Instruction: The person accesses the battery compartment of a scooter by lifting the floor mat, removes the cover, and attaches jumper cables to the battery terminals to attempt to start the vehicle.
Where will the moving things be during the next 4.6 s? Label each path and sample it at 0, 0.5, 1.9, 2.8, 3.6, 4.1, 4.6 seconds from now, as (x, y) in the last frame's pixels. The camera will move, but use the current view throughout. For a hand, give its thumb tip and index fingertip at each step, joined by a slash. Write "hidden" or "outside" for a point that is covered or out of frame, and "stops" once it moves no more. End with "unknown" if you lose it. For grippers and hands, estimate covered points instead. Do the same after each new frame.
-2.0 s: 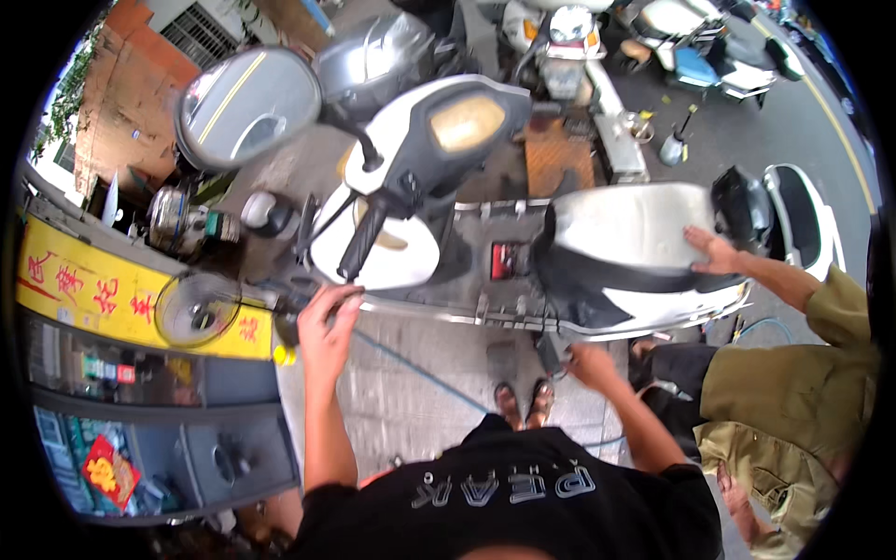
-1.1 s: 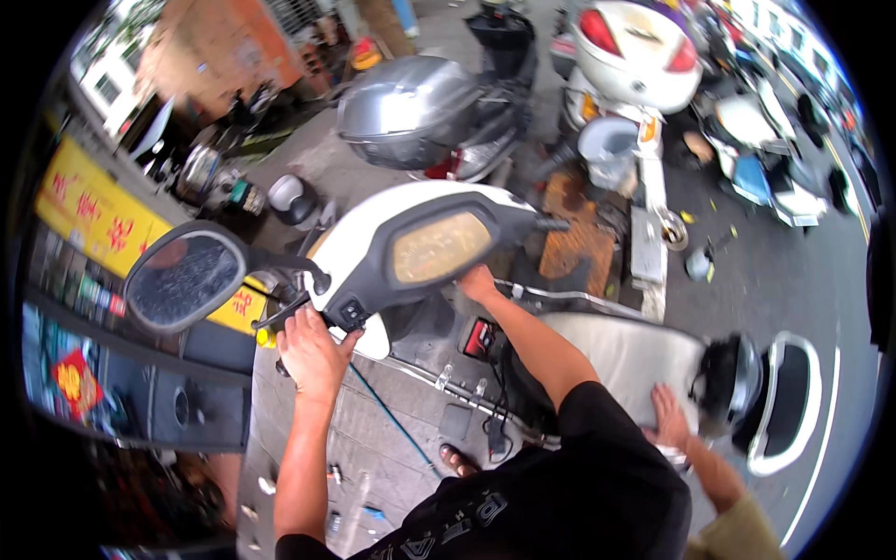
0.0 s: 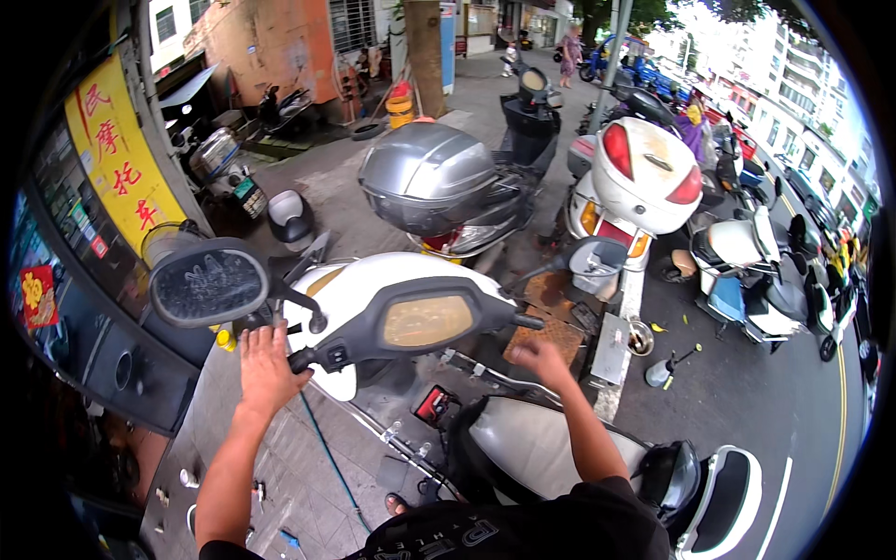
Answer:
right hand: (507, 359)/(513, 346) (483, 338)/(500, 302) (483, 337)/(507, 308) stops

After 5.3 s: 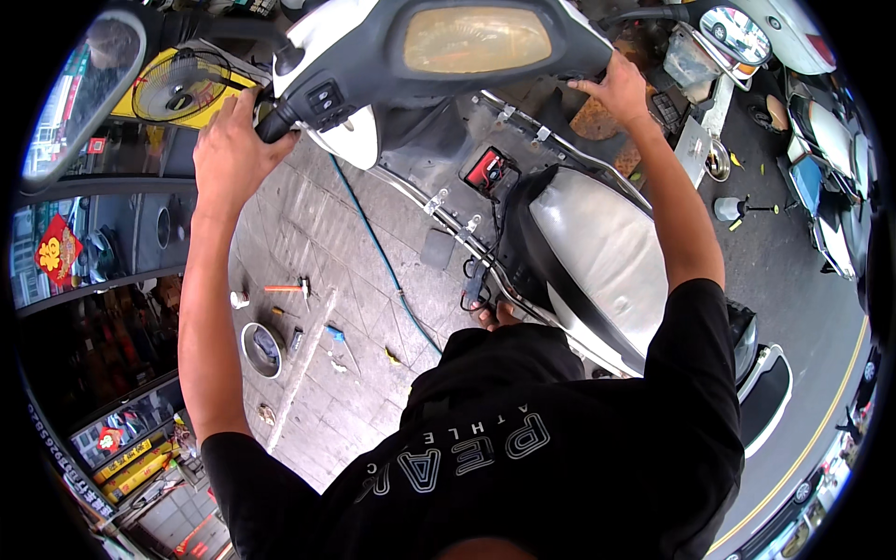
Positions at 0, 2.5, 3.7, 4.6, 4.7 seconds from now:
white scooter's handlebar with dashboard: (455, 49) (511, 50) (537, 19) (547, 20) (516, 44)
right hand: (570, 83)/(603, 59) (585, 67)/(614, 38) (584, 67)/(614, 38) (582, 69)/(626, 45) (582, 69)/(626, 45)

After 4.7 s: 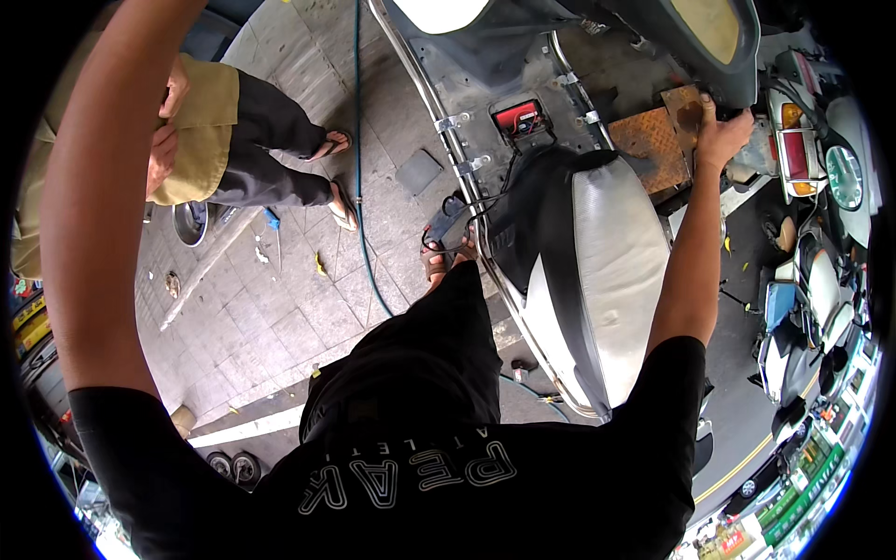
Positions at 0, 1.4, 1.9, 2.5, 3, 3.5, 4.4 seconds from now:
white scooter's handlebar with dashboard: (693, 31) outside outside outside outside outside outside

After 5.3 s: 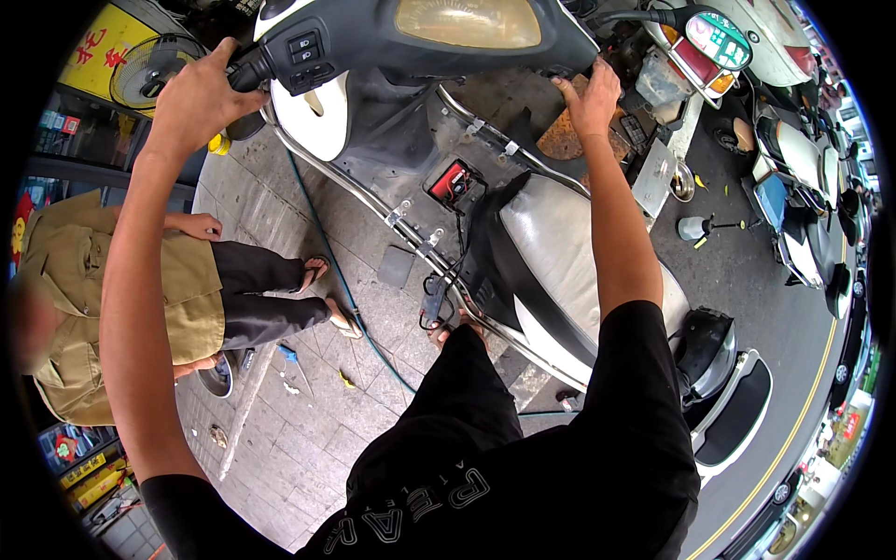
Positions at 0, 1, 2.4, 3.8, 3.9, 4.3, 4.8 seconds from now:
white scooter's handlebar with dashboard: (445, 28) (444, 28) (438, 31) (417, 29) (407, 23) (403, 19) (394, 18)
left hand: (252, 90)/(231, 51) (251, 94)/(229, 46) (247, 103)/(227, 59) (242, 100)/(224, 66) (244, 99)/(226, 66) (236, 97)/(216, 72) (231, 98)/(212, 65)
right hand: (550, 79)/(594, 57) (554, 81)/(589, 58) (550, 87)/(579, 58) (538, 79)/(567, 56) (538, 75)/(566, 53) (530, 69)/(558, 45) (525, 66)/(555, 44)

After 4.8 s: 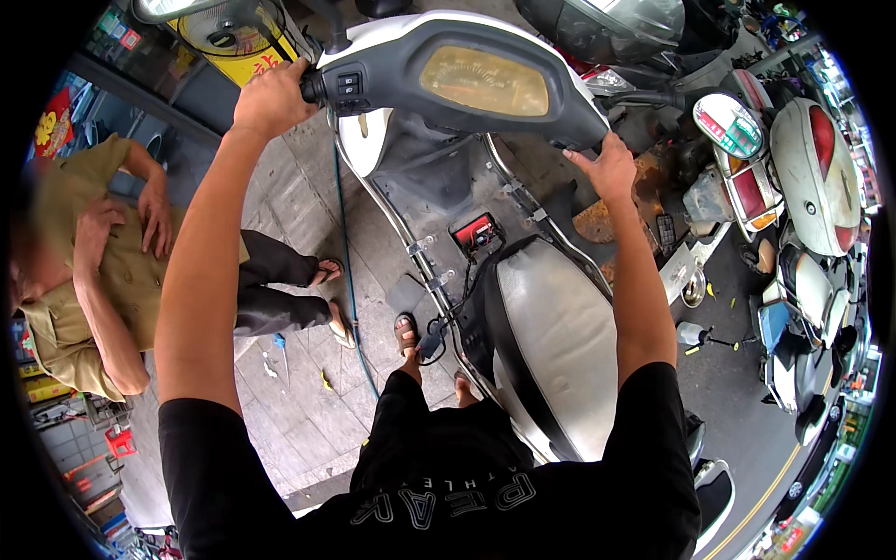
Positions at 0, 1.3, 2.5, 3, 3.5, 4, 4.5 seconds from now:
white scooter's handlebar with dashboard: (466, 80) (466, 83) (472, 87) (476, 87) (482, 92) (472, 82) (472, 82)

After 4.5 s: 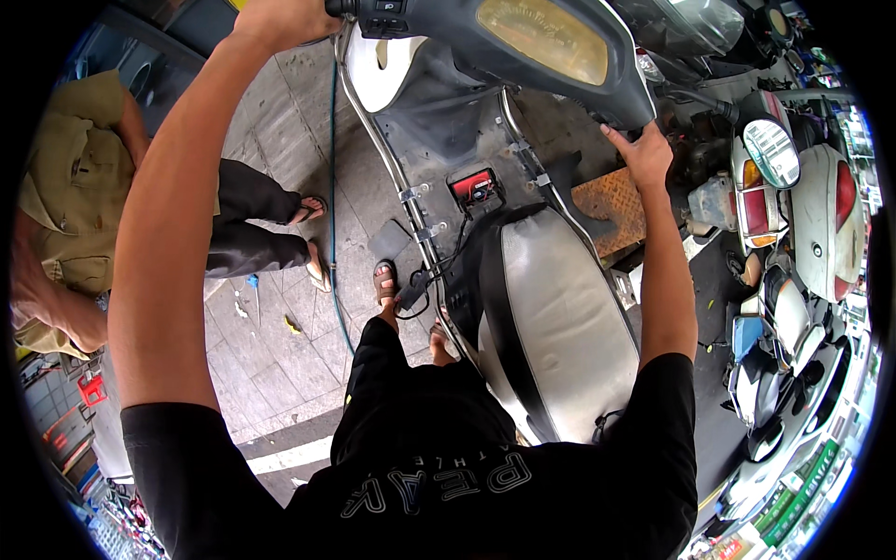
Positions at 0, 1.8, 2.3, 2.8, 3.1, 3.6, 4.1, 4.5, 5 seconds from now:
white scooter's handlebar with dashboard: (524, 42) (614, 76) (619, 79) (604, 85) (604, 84) stops

